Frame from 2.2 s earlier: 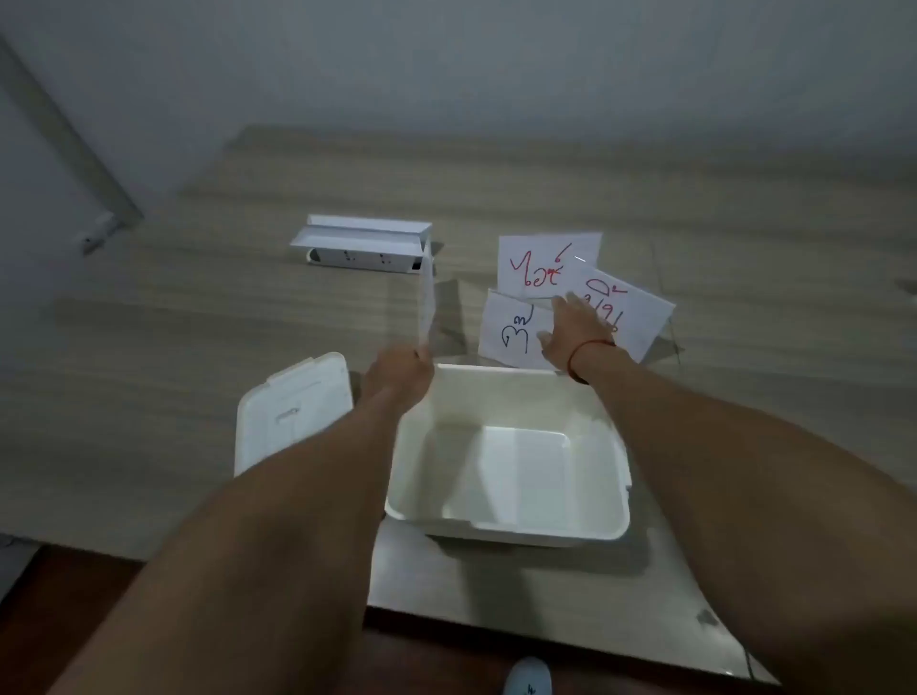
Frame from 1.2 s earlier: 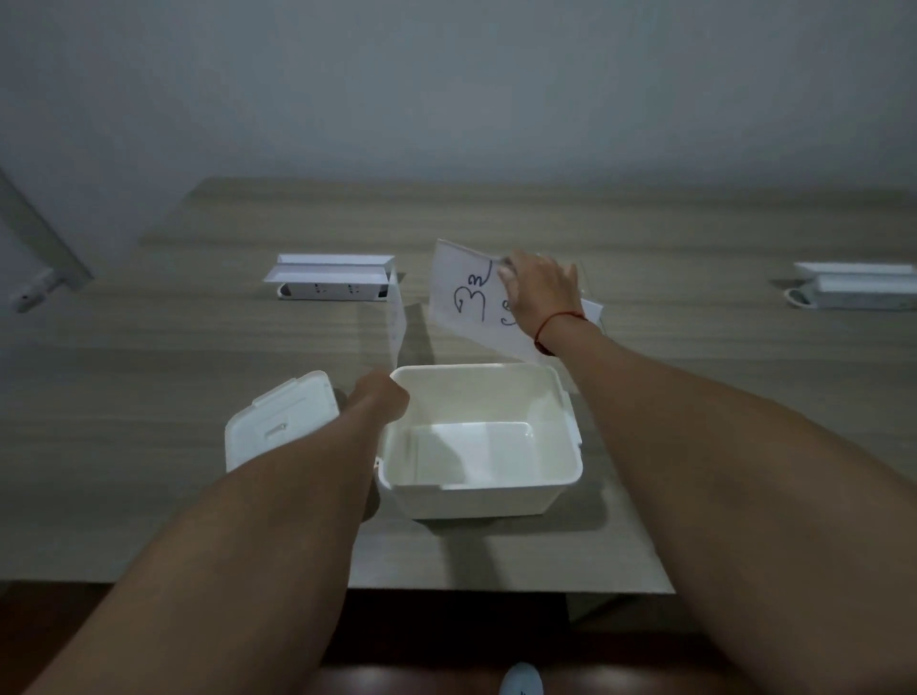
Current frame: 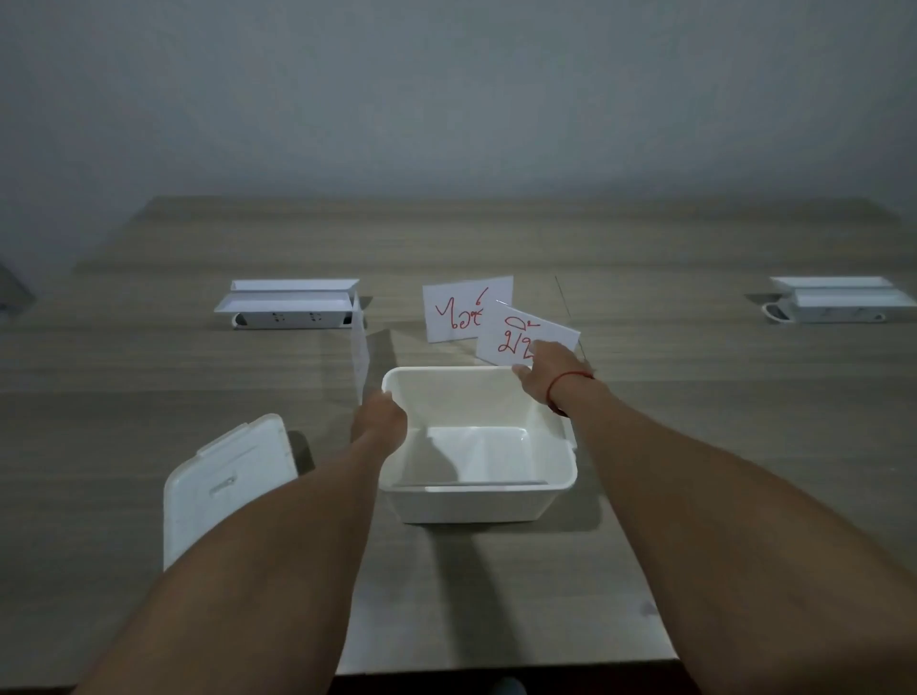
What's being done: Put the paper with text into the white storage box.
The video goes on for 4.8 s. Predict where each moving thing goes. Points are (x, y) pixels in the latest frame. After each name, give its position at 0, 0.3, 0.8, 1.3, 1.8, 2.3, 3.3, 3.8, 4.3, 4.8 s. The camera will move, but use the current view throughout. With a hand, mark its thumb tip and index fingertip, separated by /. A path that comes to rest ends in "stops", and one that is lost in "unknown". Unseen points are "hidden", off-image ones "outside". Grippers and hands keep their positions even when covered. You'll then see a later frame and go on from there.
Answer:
white paper card with red writing มิ้น: (526, 338) (527, 324) (518, 324) (492, 322) (467, 420) hidden hidden hidden hidden hidden
white paper card with looping red letters: (360, 348) (360, 348) (360, 348) (360, 348) (360, 348) (359, 342) (451, 306) (476, 412) (451, 381) (451, 381)
white plastic storage box: (479, 443) (483, 405) (483, 405) (481, 414) (475, 414) (470, 408) (470, 415) (463, 424) (459, 392) (461, 350)
left hand: (383, 400)/(381, 403) (392, 352)/(383, 377) (396, 349)/(379, 380) (386, 383)/(382, 393) (379, 377)/(380, 396) (373, 324)/(351, 333) (409, 279)/(411, 292) (445, 408)/(435, 416) (392, 372)/(377, 362) (390, 298)/(386, 322)
right hand: (518, 363)/(532, 350) (524, 330)/(530, 315) (539, 318)/(536, 312) (507, 281)/(495, 282) (473, 423)/(474, 427) (471, 355)/(466, 347) (545, 397)/(552, 367) (551, 404)/(564, 374) (532, 376)/(542, 358) (489, 285)/(490, 279)

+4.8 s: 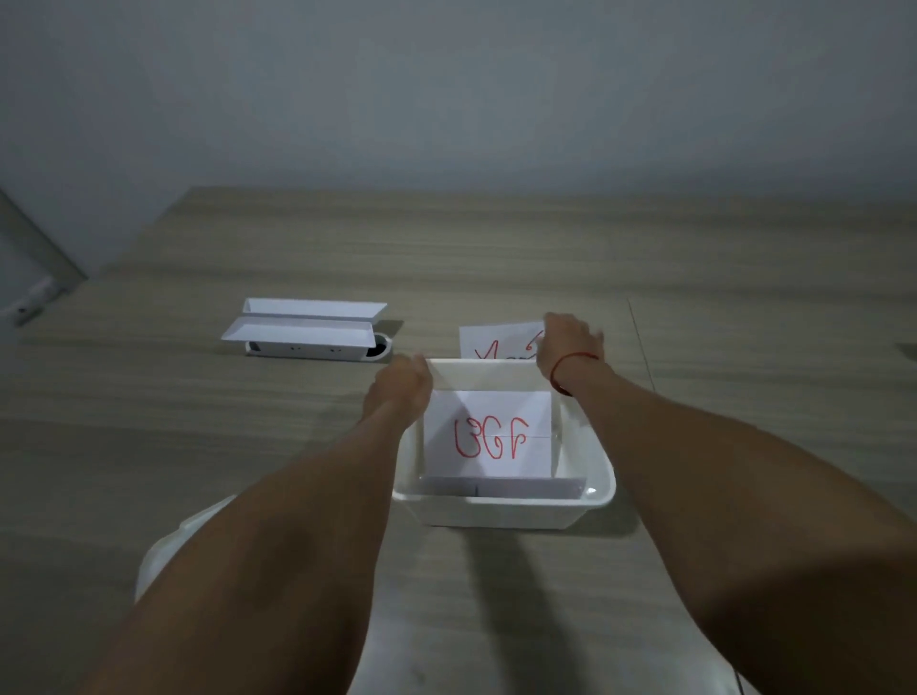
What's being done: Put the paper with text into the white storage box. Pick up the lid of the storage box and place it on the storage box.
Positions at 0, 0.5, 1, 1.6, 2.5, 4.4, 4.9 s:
white paper card with red writing ไอซ์: (507, 345) (501, 354) (526, 314) (486, 406) hidden (441, 472) hidden
white plastic storage box: (502, 446) (504, 444) (503, 452) (497, 469) (490, 478) stops
white box lid with handle: (182, 545) (182, 545) (182, 545) (182, 545) (182, 545) (372, 385) (502, 391)
left hand: (415, 351)/(410, 374) (412, 344)/(409, 369) (412, 407)/(396, 393) (399, 424)/(401, 415) (193, 450)/(194, 453) (247, 473)/(271, 411) (385, 383)/(371, 395)
right hand: (546, 338)/(547, 326) (540, 335)/(531, 327) (558, 293)/(540, 276) (505, 359)/(497, 354) (290, 414)/(318, 394) unknown

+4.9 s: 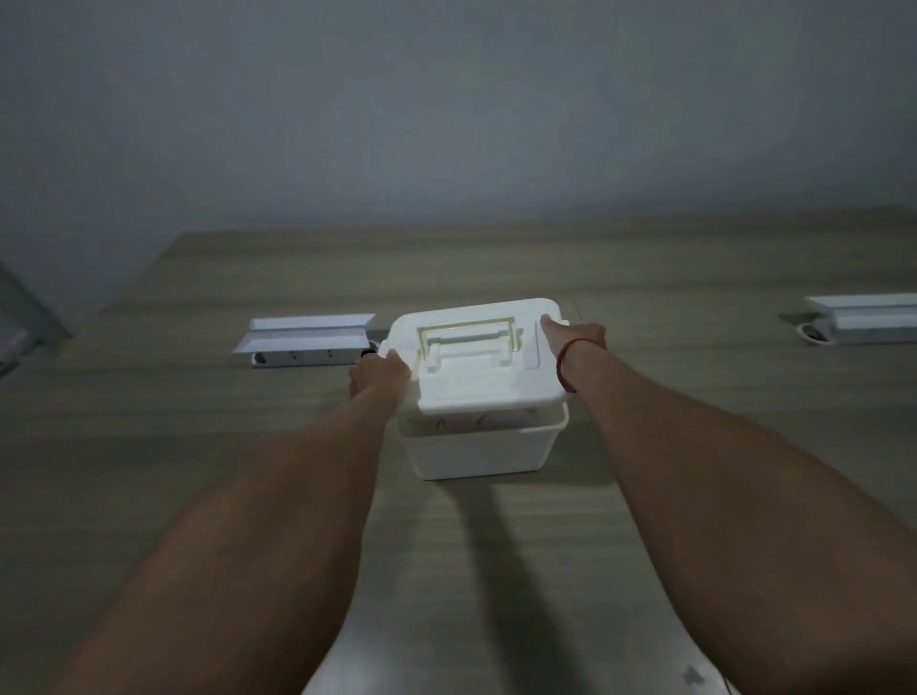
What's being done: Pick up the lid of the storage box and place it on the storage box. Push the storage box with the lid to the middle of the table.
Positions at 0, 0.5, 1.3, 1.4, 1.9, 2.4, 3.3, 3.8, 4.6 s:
white plastic storage box: (481, 426) (480, 432) (478, 432) (477, 433) (478, 432) (478, 431) (477, 426) (476, 427) (455, 385)
white box lid with handle: (477, 355) (475, 382) (476, 386) (476, 387) (477, 386) (477, 385) (475, 380) (475, 381) (451, 342)
left hand: (389, 354)/(377, 369) (397, 373)/(380, 394) (404, 370)/(387, 388) (403, 370)/(387, 386) (408, 366)/(379, 391) (405, 369)/(390, 385) (398, 367)/(394, 369) (440, 346)/(392, 369) (409, 341)/(369, 334)
right hand: (540, 315)/(562, 331) (536, 349)/(549, 355) (541, 355)/(550, 357) (541, 355)/(555, 368) (543, 359)/(554, 389) (543, 358)/(567, 377) (549, 358)/(553, 367) (513, 344)/(554, 357) (495, 334)/(527, 335)

